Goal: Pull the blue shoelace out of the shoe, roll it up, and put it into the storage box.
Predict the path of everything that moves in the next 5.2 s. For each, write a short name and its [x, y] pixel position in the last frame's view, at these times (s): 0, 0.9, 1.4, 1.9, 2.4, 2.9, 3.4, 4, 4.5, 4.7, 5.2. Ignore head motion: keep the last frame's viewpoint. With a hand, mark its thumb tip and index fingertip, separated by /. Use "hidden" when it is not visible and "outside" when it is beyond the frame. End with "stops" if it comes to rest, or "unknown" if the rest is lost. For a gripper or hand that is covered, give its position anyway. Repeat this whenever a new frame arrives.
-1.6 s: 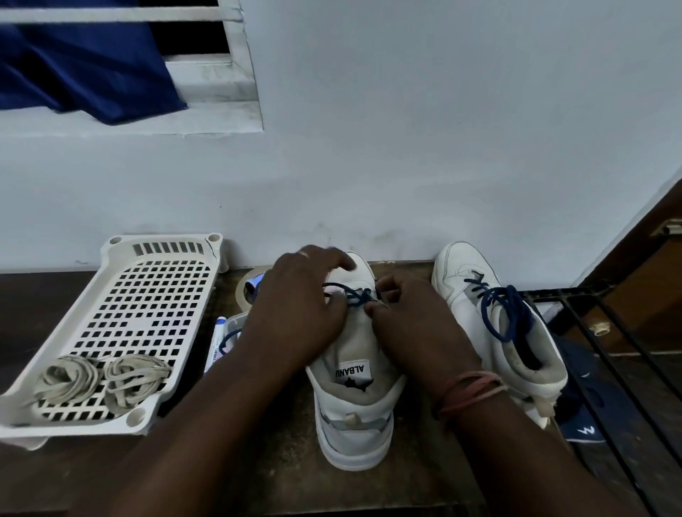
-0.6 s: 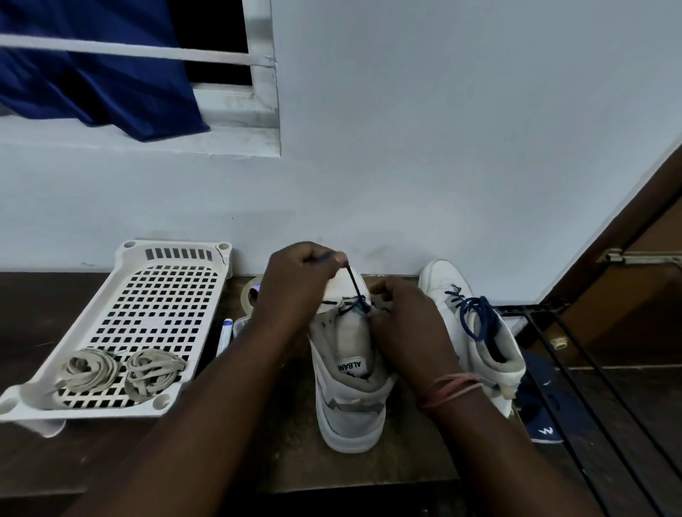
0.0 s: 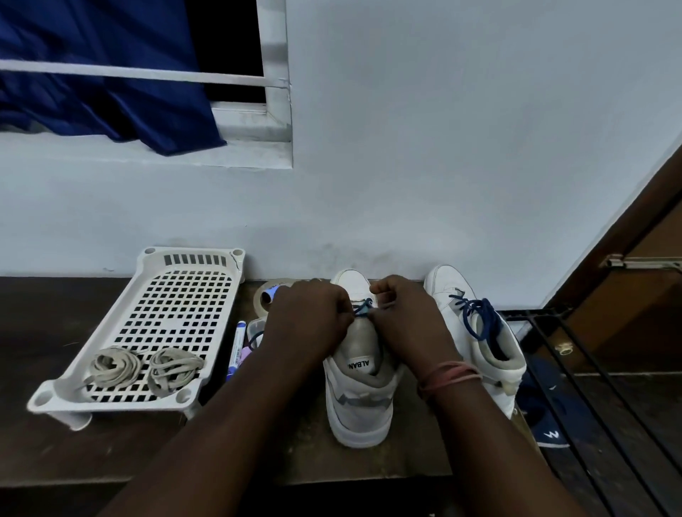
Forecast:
blue shoelace: [360, 307] [316, 292] [277, 315] [248, 282] [251, 282] [248, 283] [363, 305] [408, 291] [387, 291] [409, 269] [395, 283]
left hand: [351, 308]/[346, 307] [280, 245]/[289, 235] [240, 240]/[253, 222] [349, 311]/[336, 311] [339, 310]/[336, 314] [333, 311]/[332, 317] [334, 312]/[334, 320] [334, 309]/[334, 319] [343, 321]/[351, 323] [338, 322]/[344, 330] [338, 321]/[346, 322]
right hand: [372, 313]/[368, 290] [376, 318]/[366, 298] [374, 321]/[360, 300] [349, 312]/[359, 312] [354, 310]/[360, 310] [354, 317]/[359, 311] [372, 257]/[381, 249] [445, 224]/[441, 241] [374, 302]/[381, 316] [426, 241]/[416, 252] [380, 290]/[388, 311]

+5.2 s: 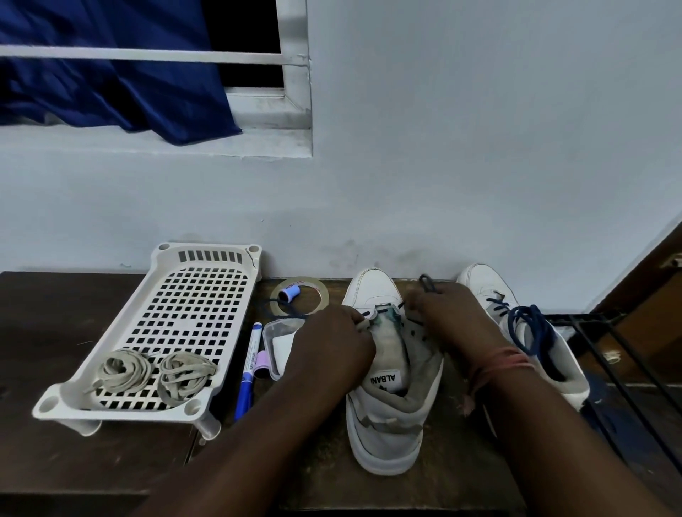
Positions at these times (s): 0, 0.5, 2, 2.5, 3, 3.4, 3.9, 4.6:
white sneaker: [386, 374] [386, 374] [386, 375] [386, 374] [372, 408] stops
blue shoelace: [426, 285] [417, 296] [468, 254] [490, 236] [454, 242] [347, 278] [342, 343] [363, 329]
left hand: [362, 326]/[370, 328] [365, 324]/[370, 329] [364, 328]/[372, 329] [362, 327]/[371, 330] [405, 292]/[413, 283] [323, 274]/[347, 304] [345, 360]/[380, 367] [349, 344]/[387, 349]
right hand: [409, 292]/[418, 317] [402, 301]/[413, 321] [456, 240]/[446, 270] [472, 209]/[465, 231] [450, 186]/[437, 211] [388, 303]/[422, 268] [374, 330]/[369, 350] [373, 345]/[378, 345]

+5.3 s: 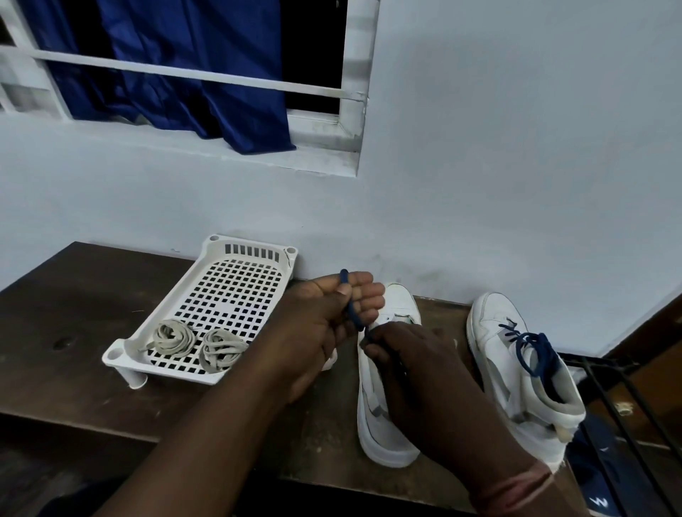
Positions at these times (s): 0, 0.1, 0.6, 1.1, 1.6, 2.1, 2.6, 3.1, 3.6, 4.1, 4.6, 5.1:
blue shoelace: [351, 304] [356, 300] [392, 319] [379, 341] [358, 289] [399, 328] [367, 305] [374, 319] [392, 326] [384, 334] [383, 311] [389, 331]
left hand: [349, 288]/[373, 278] [357, 294]/[370, 277] [387, 305]/[412, 338] [381, 305]/[396, 335] [344, 263]/[386, 266] [396, 313]/[416, 345] [359, 290]/[385, 298] [375, 286]/[411, 303] [382, 308]/[396, 350] [378, 282]/[379, 316] [378, 285]/[391, 319] [380, 285]/[384, 317]
right hand: [373, 346]/[368, 355] [368, 347]/[366, 356] [424, 317]/[404, 321] [389, 333]/[388, 343] [376, 340]/[373, 350] [431, 310]/[414, 310] [385, 339]/[384, 346] [411, 320]/[403, 322] [391, 335]/[387, 340] [398, 322]/[386, 315] [392, 332]/[373, 320] [396, 335]/[400, 323]

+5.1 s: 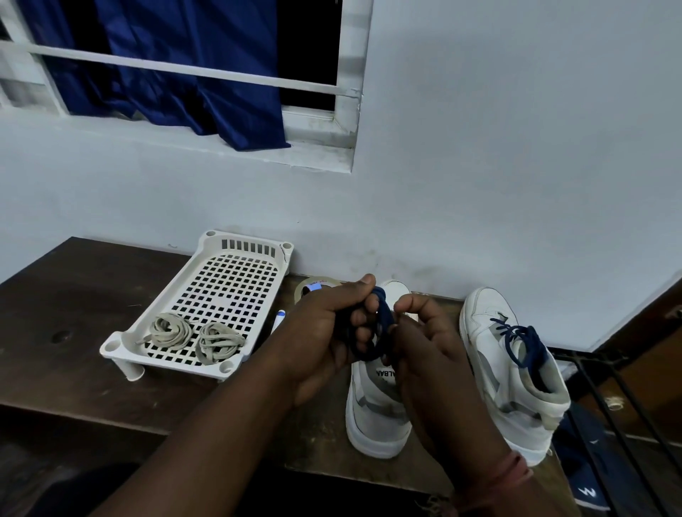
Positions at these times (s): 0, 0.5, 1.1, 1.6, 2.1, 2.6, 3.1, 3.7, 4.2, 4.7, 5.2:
blue shoelace: [380, 322] [371, 315] [362, 313] [373, 319] [372, 326] [360, 303] [375, 296] [307, 274] [223, 256] [218, 249] [217, 254]
left hand: [373, 277]/[376, 308] [366, 281]/[364, 314] [356, 277]/[353, 308] [366, 278]/[360, 311] [369, 281]/[366, 322] [376, 309]/[385, 318] [379, 298]/[391, 292] [293, 269]/[293, 266] [207, 257]/[207, 256] [198, 258]/[204, 260] [209, 255]/[217, 258]
right hand: [388, 326]/[391, 314] [362, 341]/[374, 322] [363, 336]/[358, 321] [408, 303]/[393, 301] [393, 310]/[381, 311] [376, 313]/[358, 307] [403, 303]/[386, 306] [328, 277]/[325, 292] [230, 241]/[237, 249] [233, 257]/[239, 259] [255, 256]/[249, 267]

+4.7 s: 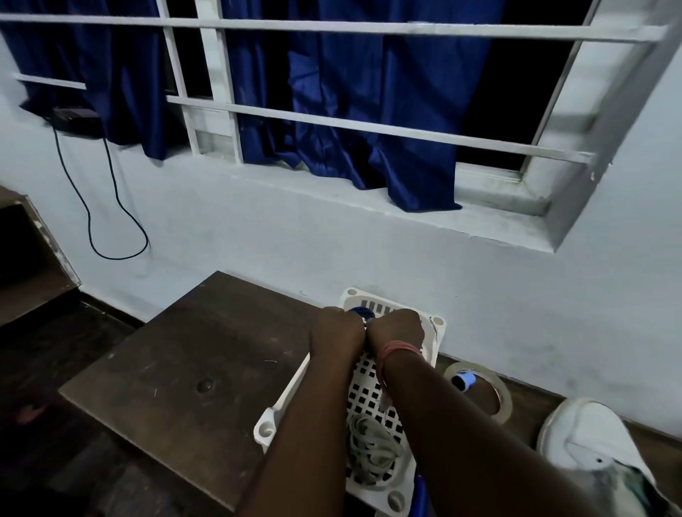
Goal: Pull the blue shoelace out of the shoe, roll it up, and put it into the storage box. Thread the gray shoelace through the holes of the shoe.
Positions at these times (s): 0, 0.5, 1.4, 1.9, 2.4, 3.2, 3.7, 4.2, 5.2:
white sneaker: [613, 480] [613, 480] [613, 480] outside outside hidden outside hidden hidden
blue shoelace: [362, 314] [360, 319] [357, 328] stops
left hand: [342, 323]/[343, 323] [362, 327]/[365, 328] [651, 511]/[633, 488] outside [616, 511]/outside outside outside outside [640, 516]/[605, 466]
right hand: [374, 324]/[378, 326] [415, 338]/[409, 351] outside outside outside outside outside outside outside/[640, 500]

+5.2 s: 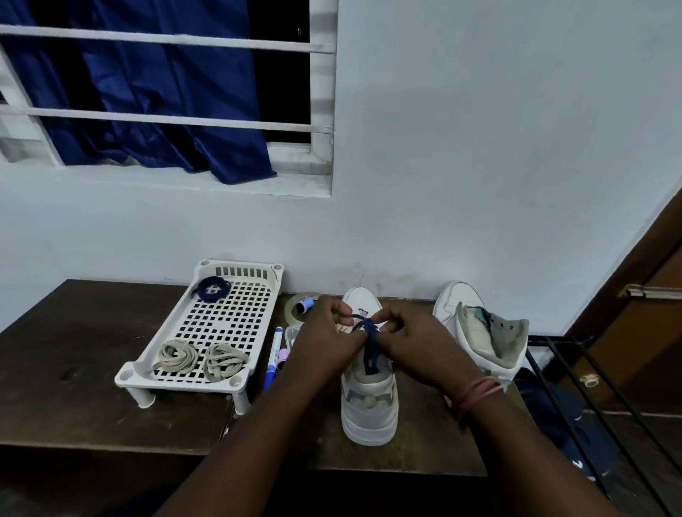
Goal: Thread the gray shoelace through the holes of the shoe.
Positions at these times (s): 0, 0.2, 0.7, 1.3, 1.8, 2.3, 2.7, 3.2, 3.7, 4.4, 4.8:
blue shoelace: [368, 330] [376, 321] [392, 305] [387, 300] [377, 303] [377, 294] [374, 298] [350, 275] [343, 280] [383, 303] [374, 300]
left hand: [367, 330]/[353, 312] [374, 340]/[379, 311] [374, 325]/[373, 318] [342, 289]/[349, 300] [381, 327]/[349, 296] [347, 293]/[337, 279] [314, 284]/[334, 251] [256, 208]/[253, 182] [260, 209]/[264, 181] [358, 282]/[353, 300] [339, 303]/[336, 301]
right hand: [379, 329]/[372, 324] [392, 329]/[381, 322] [368, 337]/[376, 324] [429, 267]/[415, 284] [390, 309]/[404, 292] [366, 319]/[370, 293] [363, 330]/[369, 304] [368, 333]/[375, 316] [368, 335]/[366, 322] [366, 333]/[365, 327] [366, 334]/[367, 328]

